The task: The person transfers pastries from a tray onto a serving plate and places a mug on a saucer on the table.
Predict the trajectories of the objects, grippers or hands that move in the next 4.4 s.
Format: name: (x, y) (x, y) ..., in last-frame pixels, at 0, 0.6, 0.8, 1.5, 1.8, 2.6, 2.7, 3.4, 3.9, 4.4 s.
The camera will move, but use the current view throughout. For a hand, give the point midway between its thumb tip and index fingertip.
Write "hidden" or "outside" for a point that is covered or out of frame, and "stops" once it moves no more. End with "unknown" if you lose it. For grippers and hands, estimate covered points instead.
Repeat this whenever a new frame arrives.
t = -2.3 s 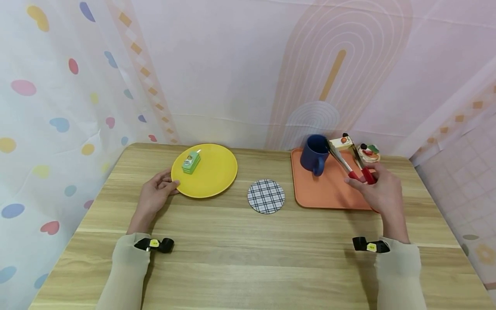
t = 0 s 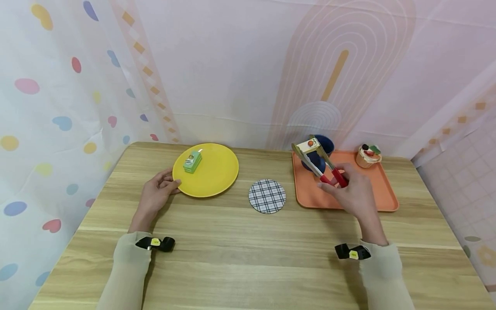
red-handled metal tongs: (328, 174) (316, 177) (312, 177) (299, 183) (293, 184) (281, 186) (280, 186) (265, 188) (258, 189) (253, 190)
pale yellow rectangular cake slice: (308, 146) (295, 151) (291, 153) (275, 159) (268, 160) (257, 163) (255, 163) (239, 168) (233, 170) (227, 172)
right hand: (314, 177) (301, 180) (298, 181) (286, 187) (279, 186) (269, 189) (267, 190) (252, 192) (246, 194) (240, 195)

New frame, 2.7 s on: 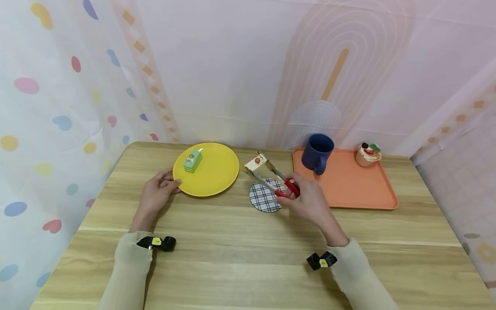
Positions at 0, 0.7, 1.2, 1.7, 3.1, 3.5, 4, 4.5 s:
red-handled metal tongs: (281, 185) (266, 187) (259, 188) (254, 189) (235, 189) (231, 189) (227, 188) (227, 189)
pale yellow rectangular cake slice: (256, 163) (240, 168) (233, 169) (228, 171) (211, 174) (207, 174) stops
right hand: (268, 189) (253, 192) (247, 193) (241, 194) (223, 196) (219, 196) stops

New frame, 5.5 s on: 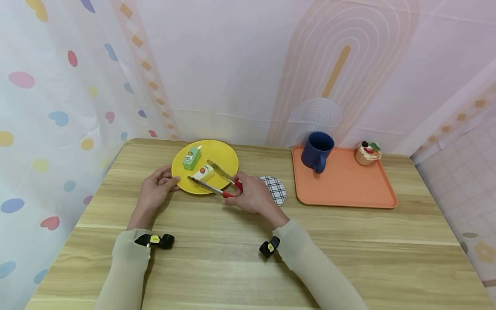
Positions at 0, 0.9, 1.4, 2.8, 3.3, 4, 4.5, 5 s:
red-handled metal tongs: (227, 186) (232, 187) (240, 187) (264, 181) (276, 177) (290, 172) (299, 168) (311, 163)
right hand: (217, 193) (221, 193) (228, 191) (250, 185) (262, 182) (277, 175) (286, 170) (295, 166)

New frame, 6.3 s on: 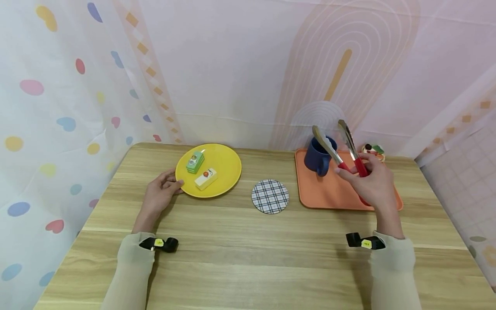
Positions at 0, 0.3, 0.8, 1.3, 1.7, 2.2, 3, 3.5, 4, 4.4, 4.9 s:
red-handled metal tongs: (349, 162) (358, 162) (370, 163) (378, 166) (382, 167) (386, 169) (388, 173) (386, 175) (381, 178) stops
right hand: (334, 161) (343, 161) (355, 162) (363, 166) (368, 168) (373, 169) (376, 174) (374, 177) (370, 179) stops

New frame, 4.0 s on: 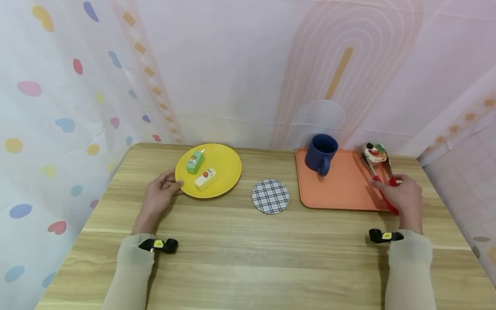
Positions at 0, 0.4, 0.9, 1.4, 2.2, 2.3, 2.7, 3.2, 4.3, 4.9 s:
red-handled metal tongs: (383, 177) (382, 178) (381, 179) (382, 178) (388, 175) (388, 174) (389, 174) (387, 171) (374, 167) (365, 166)
fruit-topped cream cupcake: (374, 156) (374, 156) (374, 155) (375, 154) (379, 149) (379, 149) (379, 148) (375, 144) (360, 137) (351, 136)
right hand: (371, 178) (370, 179) (369, 179) (370, 179) (374, 176) (374, 176) (374, 175) (371, 172) (357, 166) (349, 165)

